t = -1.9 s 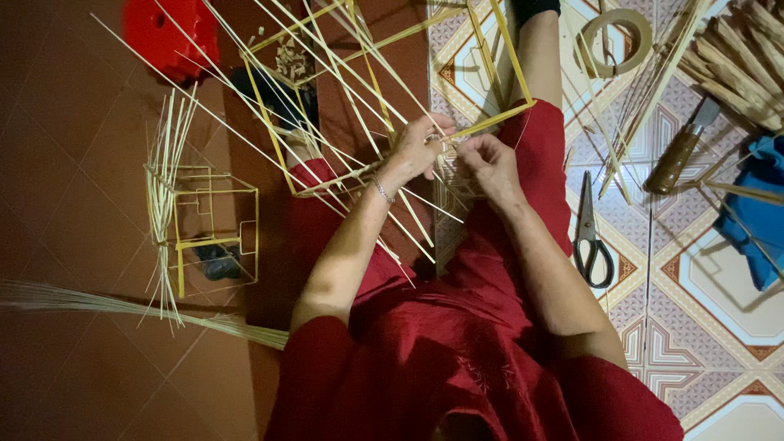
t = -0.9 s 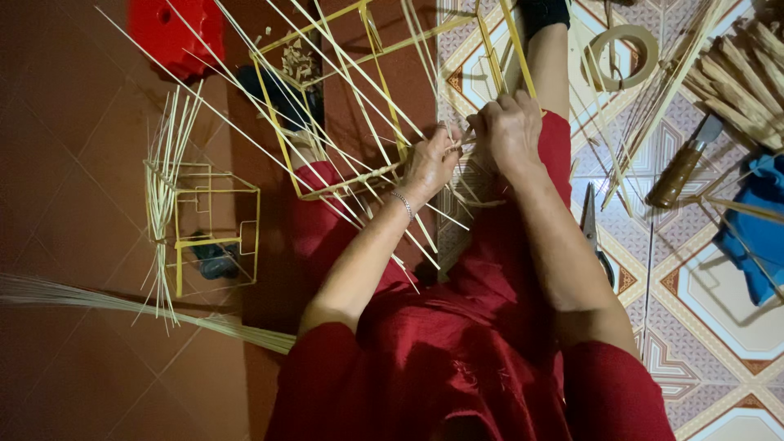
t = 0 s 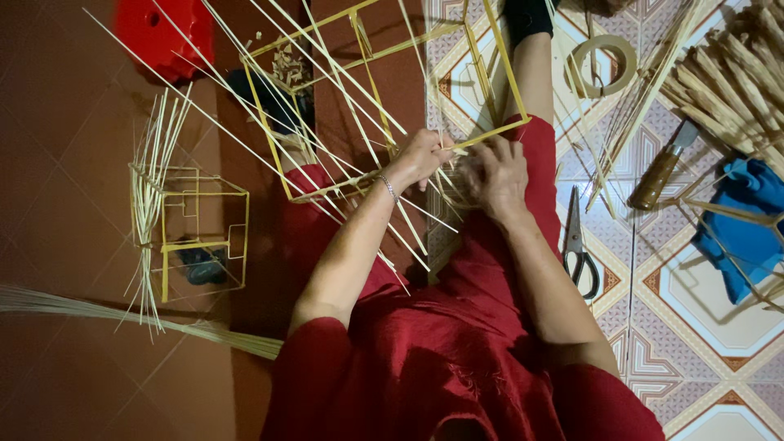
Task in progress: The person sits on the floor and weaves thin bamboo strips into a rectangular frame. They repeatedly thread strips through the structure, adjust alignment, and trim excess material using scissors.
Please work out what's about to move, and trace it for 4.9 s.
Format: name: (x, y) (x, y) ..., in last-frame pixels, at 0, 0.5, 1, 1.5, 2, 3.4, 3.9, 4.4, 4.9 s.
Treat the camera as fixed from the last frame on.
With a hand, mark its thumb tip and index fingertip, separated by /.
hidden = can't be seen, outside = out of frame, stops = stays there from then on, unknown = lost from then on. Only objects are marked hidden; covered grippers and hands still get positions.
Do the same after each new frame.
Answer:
large yellow rectangular frame with bamboo strips: (375, 96) (377, 92) (378, 91) (375, 100) (379, 107) (397, 100) (385, 98) (379, 88) (374, 98)
black-handled scissors: (576, 247) (576, 247) (576, 247) (576, 247) (576, 247) (602, 258) (576, 253) stops
left hand: (451, 151)/(454, 154) (450, 153)/(449, 129) (454, 148)/(458, 146) (410, 154)/(405, 132) (432, 157)/(438, 148) (449, 147)/(455, 143) (446, 146)/(451, 140) (444, 144)/(451, 139) (444, 125)/(446, 120)
right hand: (467, 165)/(476, 149) (476, 121)/(483, 117) (489, 143)/(493, 139) (466, 157)/(473, 155) (474, 157)/(473, 159) (565, 237)/(571, 238) (568, 178)/(574, 179) (595, 143)/(599, 136) (491, 175)/(491, 167)

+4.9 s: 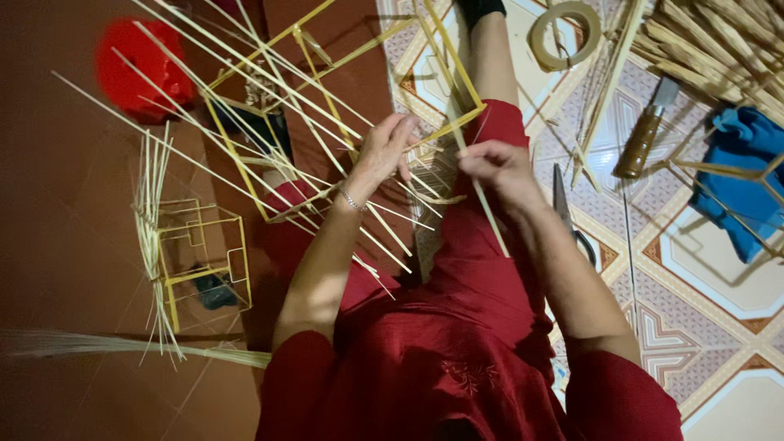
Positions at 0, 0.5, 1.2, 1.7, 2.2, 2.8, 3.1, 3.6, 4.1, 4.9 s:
thin bamboo strip: (451, 129) (403, 127) (377, 97) (392, 93) (379, 95) (398, 107) (393, 103) (383, 97) (373, 90) (372, 95)
flat tan fiber strip: hidden hidden hidden hidden hidden hidden hidden hidden (494, 171) (431, 181)
left hand: (410, 123)/(414, 116) (412, 130)/(407, 140) (392, 115)/(402, 113) (417, 134)/(418, 132) (423, 146)/(422, 141) (423, 146)/(422, 138) (421, 146)/(423, 141) (419, 145)/(417, 138) (423, 143)/(422, 144) (420, 145)/(418, 145)
right hand: (465, 164)/(464, 156) (432, 154)/(430, 148) (435, 152)/(434, 152) (438, 145)/(438, 153) (439, 135)/(438, 148) (560, 218)/(560, 221) (562, 243)/(571, 246) (528, 187)/(538, 188) (507, 201)/(501, 188) (438, 186)/(427, 191)

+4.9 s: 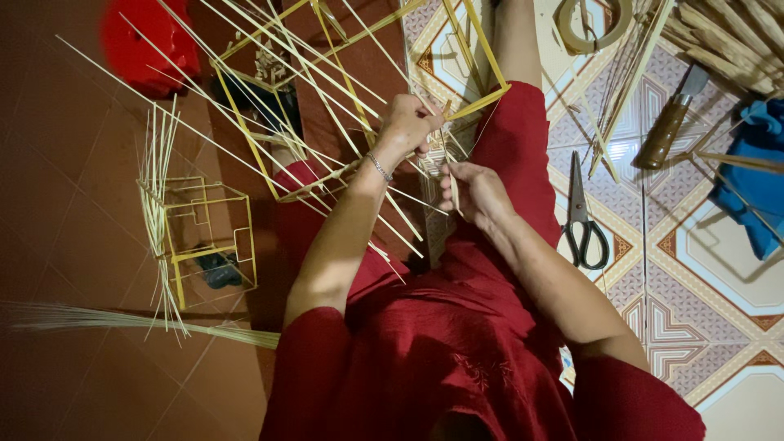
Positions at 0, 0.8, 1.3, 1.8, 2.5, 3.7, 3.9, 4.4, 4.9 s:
thin bamboo strip: (392, 64) (381, 69) (382, 57) (389, 67) (383, 51) (395, 45) (406, 44) (402, 44) (398, 45)
flat tan fiber strip: (448, 159) (446, 167) (452, 182) (499, 111) (460, 101) (461, 130) (461, 114) (470, 82) (462, 128)
left hand: (440, 121)/(437, 120) (438, 121)/(439, 115) (439, 120)/(437, 111) (440, 125)/(445, 114) (443, 120)/(443, 107) (448, 121)/(447, 117) (445, 127)/(445, 104) (445, 124)/(450, 122) (434, 123)/(430, 96)
right hand: (456, 166)/(444, 170) (447, 153)/(438, 159) (442, 155)/(437, 157) (478, 130)/(475, 111) (475, 49)/(487, 37) (467, 138)/(473, 140) (471, 112)/(478, 107) (475, 71)/(481, 63) (474, 138)/(486, 138)

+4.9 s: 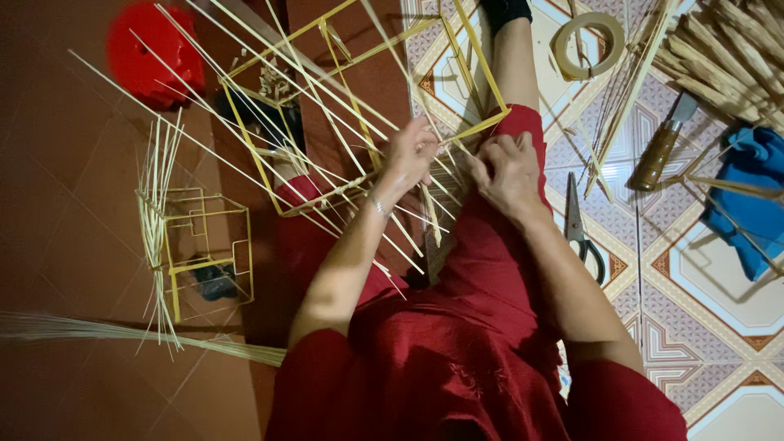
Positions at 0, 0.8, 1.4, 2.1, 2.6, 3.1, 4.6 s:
flat tan fiber strip: (463, 149) (493, 157) (511, 156) (483, 143) (472, 151) (472, 154) (495, 141)
thin bamboo strip: hidden hidden (548, 55) (423, 87) (395, 74) (432, 73) (403, 74)
left hand: (436, 144)/(432, 119) (459, 134)/(464, 132) (456, 132)/(462, 121) (451, 118)/(456, 115) (401, 74)/(408, 72) (443, 117)/(448, 117) (447, 138)/(450, 127)
right hand: (474, 159)/(485, 159) (525, 170)/(537, 169) (574, 144)/(579, 139) (503, 161)/(495, 155) (486, 161)/(494, 158) (480, 169)/(493, 164) (505, 126)/(503, 145)

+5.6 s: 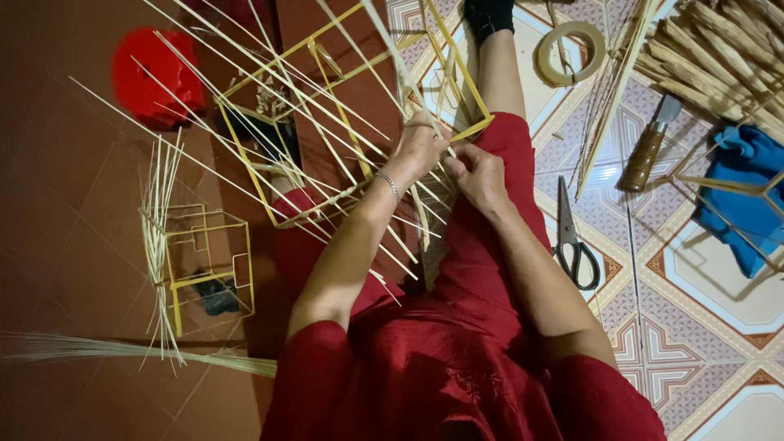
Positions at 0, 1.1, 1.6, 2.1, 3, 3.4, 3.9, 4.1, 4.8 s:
flat tan fiber strip: (448, 147) (464, 153) (468, 128) (465, 147) (468, 139) (464, 131) (467, 141) (469, 145) (482, 141)
thin bamboo strip: (398, 67) (396, 72) (420, 62) (424, 61) (398, 69) (399, 67) (415, 64) (402, 68) (396, 61)
left hand: (445, 139)/(443, 132) (443, 136)/(452, 131) (455, 145)/(455, 135) (455, 144)/(459, 149) (453, 145)/(451, 119) (450, 147)/(457, 128) (456, 140)/(461, 139) (454, 146)/(456, 128) (448, 140)/(455, 129)
right hand: (449, 161)/(455, 152) (472, 158)/(477, 156) (470, 103)/(481, 90) (471, 155)/(479, 141) (480, 143)/(483, 139) (467, 112)/(476, 98) (478, 145)/(484, 137) (470, 154)/(478, 147) (503, 155)/(513, 157)

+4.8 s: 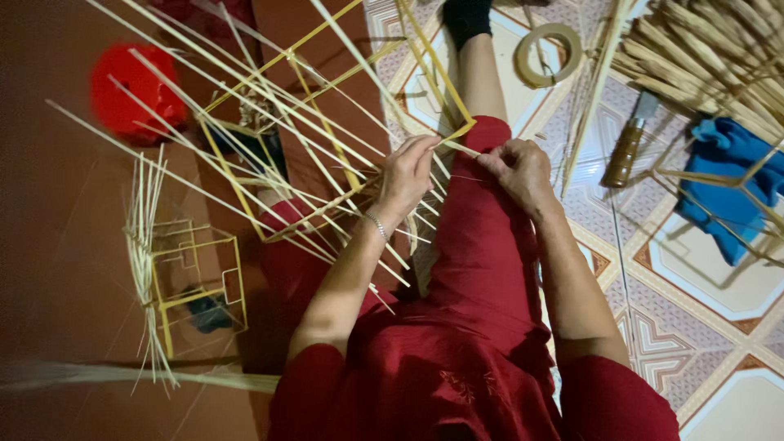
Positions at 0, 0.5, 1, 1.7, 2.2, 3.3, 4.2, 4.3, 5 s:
large yellow rectangular frame with bamboo strips: (333, 126) (338, 117) (335, 116) (343, 109) (342, 111) (339, 123) stops
flat tan fiber strip: (463, 148) (472, 151) (470, 151) (478, 145) (480, 146) (459, 144) (459, 146) (460, 144) (450, 116)
thin bamboo strip: (374, 76) (330, 34) (323, 26) (321, 13) (316, 9) (333, 65) (348, 64) (347, 65) hidden
thin bamboo strip: hidden (599, 73) (596, 79) (616, 76) (619, 68) (361, 64) (393, 58) (399, 61) (406, 57)
left hand: (430, 149)/(436, 138) (436, 141)/(446, 134) (438, 143)/(444, 132) (451, 144)/(456, 133) (451, 149)/(457, 138) (363, 92)/(375, 84) (434, 127)/(432, 115) (438, 129)/(436, 119) (438, 132)/(437, 127)
right hand: (485, 160)/(495, 161) (574, 148)/(586, 150) (575, 158)/(572, 156) (567, 142)/(573, 137) (571, 132)/(572, 133) (470, 156)/(473, 140) (480, 143)/(478, 144) (479, 145)/(479, 138) (463, 102)/(460, 97)

